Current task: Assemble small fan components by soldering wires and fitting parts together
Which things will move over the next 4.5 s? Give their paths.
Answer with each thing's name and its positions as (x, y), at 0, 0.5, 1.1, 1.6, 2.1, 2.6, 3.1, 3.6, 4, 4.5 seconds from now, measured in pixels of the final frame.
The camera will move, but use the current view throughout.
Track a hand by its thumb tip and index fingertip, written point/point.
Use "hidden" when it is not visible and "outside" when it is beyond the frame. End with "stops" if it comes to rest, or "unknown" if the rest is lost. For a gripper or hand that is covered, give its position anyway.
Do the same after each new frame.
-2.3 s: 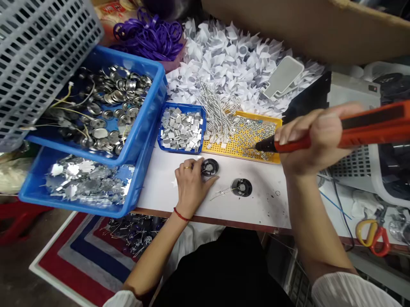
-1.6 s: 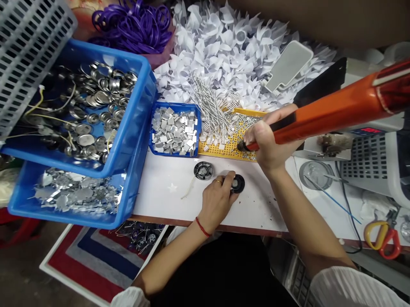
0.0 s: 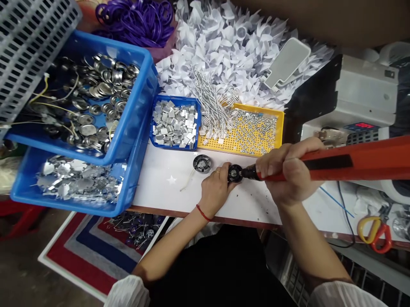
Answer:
orange electric screwdriver: (333, 164) (335, 164) outside hidden hidden hidden outside hidden hidden hidden
black round motor mount with wire: (202, 163) (202, 163) (202, 163) (207, 166) (223, 173) (223, 173) (223, 173) (221, 173) stops
black round motor mount with wire: (234, 173) (234, 173) (251, 193) (244, 180) stops
white fan blade: hidden hidden hidden hidden hidden (244, 53) (206, 191) hidden hidden hidden
white fan blade: hidden hidden hidden hidden hidden (250, 132) (260, 179) (262, 177) (262, 175) (240, 177)
left hand: (239, 180)/(228, 163) (237, 179)/(228, 164) (251, 182)/(245, 184) (212, 170)/(205, 158) (228, 78)/(235, 78) (240, 78)/(249, 48) (217, 183)/(207, 185) (246, 181)/(239, 171) (226, 181)/(224, 162) (238, 184)/(247, 159)
right hand: (282, 162)/(291, 165) (266, 166)/(277, 167) outside (252, 138)/(249, 133) (242, 75)/(243, 69) (259, 141)/(255, 144) (264, 191)/(265, 189) (258, 181)/(257, 176) (260, 179)/(260, 174) (246, 182)/(241, 177)

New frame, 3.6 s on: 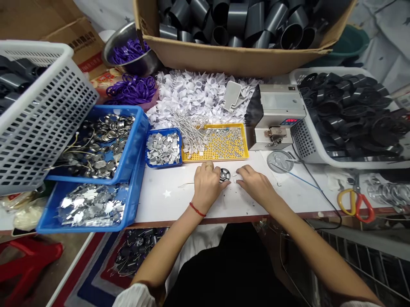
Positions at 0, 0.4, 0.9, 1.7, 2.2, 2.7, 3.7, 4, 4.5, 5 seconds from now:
black round motor mount with wire: (206, 178) (207, 180) (205, 180) (203, 181) (203, 181) (200, 184) (209, 184) stops
white fan blade: hidden hidden hidden (182, 187) (210, 203) (204, 182) (209, 183) stops
white fan blade: (242, 176) (241, 173) (224, 179) (225, 180) stops
left hand: (228, 181)/(219, 173) (213, 184)/(208, 169) (220, 184)/(222, 162) (187, 186)/(188, 183) (208, 202)/(215, 191) (204, 187)/(201, 173) (212, 190)/(208, 176) (212, 191)/(211, 179) (210, 144)/(204, 135) (164, 26)/(155, 16)
right hand: (239, 179)/(238, 175) (236, 176)/(234, 171) (225, 180)/(221, 177) (225, 182)/(224, 180) (212, 209)/(205, 203) (206, 182)/(204, 181) (216, 172)/(217, 167) (215, 174)/(213, 168) (218, 150)/(219, 144) (222, 17)/(226, 8)

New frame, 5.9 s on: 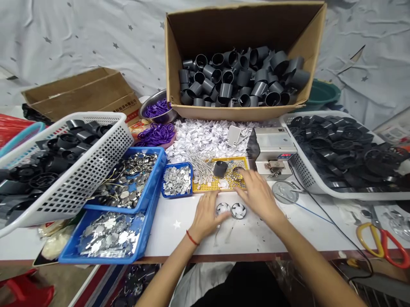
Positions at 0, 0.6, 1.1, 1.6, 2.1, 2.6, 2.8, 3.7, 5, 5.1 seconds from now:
black round motor mount with wire: (223, 211) (228, 236) (226, 235) (241, 209) (240, 208) (247, 227) (275, 203) (243, 192) (237, 218) (237, 221)
white fan blade: (223, 209) (234, 246) (228, 243) (244, 213) (246, 206) hidden hidden (247, 185) (245, 218) (245, 221)
dark gray cylindrical housing: (220, 169) (220, 169) (220, 169) (220, 169) (220, 169) (220, 169) (224, 167) (218, 211) (220, 220) (220, 223)
left hand: (230, 204)/(223, 187) (254, 284)/(234, 217) (243, 259)/(237, 220) (255, 223)/(248, 209) (241, 218)/(244, 221) (242, 263)/(255, 259) (222, 174)/(226, 169) (204, 209)/(217, 192) (220, 221)/(222, 213) (226, 224)/(226, 219)
right hand: (233, 184)/(234, 171) (233, 258)/(223, 234) (227, 250)/(221, 227) (244, 211)/(236, 206) (235, 215)/(237, 194) (254, 214)/(238, 221) (275, 200)/(265, 193) (230, 197)/(237, 178) (232, 220)/(237, 208) (232, 227)/(236, 213)

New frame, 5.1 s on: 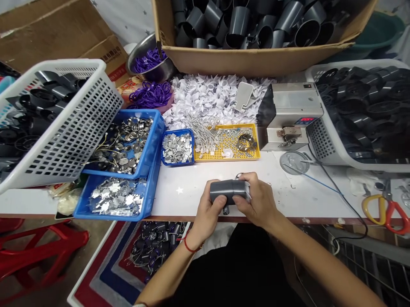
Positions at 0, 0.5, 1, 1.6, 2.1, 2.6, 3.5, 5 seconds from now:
black round motor mount with wire: (239, 191) hidden hidden hidden (206, 179) stops
black round motor mount with wire: (243, 180) (243, 180) (243, 180) (243, 180) (243, 180) (239, 198) (228, 194) (357, 155)
white fan blade: (248, 191) hidden hidden hidden hidden (206, 178) stops
white fan blade: (243, 179) (243, 179) (243, 179) (243, 179) (243, 179) (245, 203) (231, 199) (391, 154)
dark gray cylindrical housing: (220, 193) (229, 201) (226, 197) (215, 188) (206, 180) stops
dark gray cylindrical housing: (246, 142) (246, 142) (246, 142) (246, 142) (246, 142) (246, 142) (246, 142) (241, 173)
left hand: (227, 194)/(226, 189) (250, 224)/(235, 177) (248, 207)/(241, 189) (214, 197)/(213, 202) (239, 193)/(230, 171) (252, 217)/(239, 186) (247, 211)/(239, 183) (243, 183)/(245, 160)
right hand: (234, 197)/(238, 184) (232, 180)/(224, 195) (227, 188)/(227, 208) (202, 178)/(210, 170) (249, 160)/(248, 159) (240, 203)/(232, 188) (228, 201)/(225, 186) (327, 175)/(376, 134)

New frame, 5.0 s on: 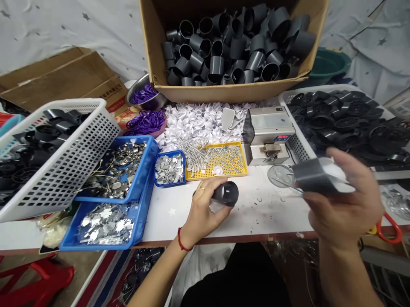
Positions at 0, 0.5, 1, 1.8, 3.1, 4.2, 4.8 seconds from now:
black round motor mount with wire: (312, 176) (215, 205) (208, 212) (231, 197) hidden (222, 209) (222, 209)
white fan blade: (334, 174) (214, 200) (206, 208) (241, 199) hidden (223, 213) (223, 213)
dark gray cylindrical housing: (225, 194) (209, 208) (204, 216) (214, 198) (224, 212) stops
left hand: (230, 203)/(228, 181) (230, 219)/(214, 190) (223, 229)/(215, 197) (219, 208)/(215, 186) (242, 227)/(230, 200) (219, 204)/(215, 189) (224, 208)/(222, 193)
right hand: (293, 194)/(323, 157) (219, 209)/(201, 191) (215, 216)/(190, 199) (222, 205)/(232, 186) (223, 212)/(227, 231) (297, 136)/(296, 126) (322, 142)/(320, 134)

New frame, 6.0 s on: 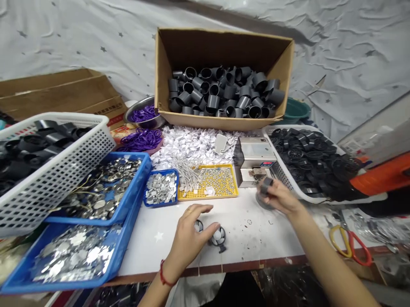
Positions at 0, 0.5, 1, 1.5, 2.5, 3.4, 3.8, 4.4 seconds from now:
black round motor mount with wire: (198, 227) (198, 227) (198, 227) (198, 227) (188, 232) hidden hidden hidden
white fan blade: (198, 226) (198, 226) (198, 226) (198, 226) (188, 232) hidden hidden hidden
dark gray cylindrical housing: (198, 228) (198, 228) (198, 228) (198, 228) (190, 235) (195, 235) (186, 225) (184, 221)
black round grille cap: (266, 187) (221, 236) (224, 254) (226, 246) (197, 232) (198, 230) (187, 221) (184, 218)
left hand: (217, 224)/(213, 209) (213, 235)/(221, 229) (216, 249)/(228, 245) (215, 256)/(207, 221) (204, 240)/(197, 221) (207, 237)/(199, 221) (202, 233)/(191, 211) (219, 234)/(215, 211)
right hand: (262, 185)/(260, 185) (227, 231)/(210, 229) (233, 252)/(209, 242) (231, 252)/(216, 235) (198, 244)/(201, 221) (193, 237)/(199, 223) (239, 219)/(239, 206) (302, 171)/(299, 166)

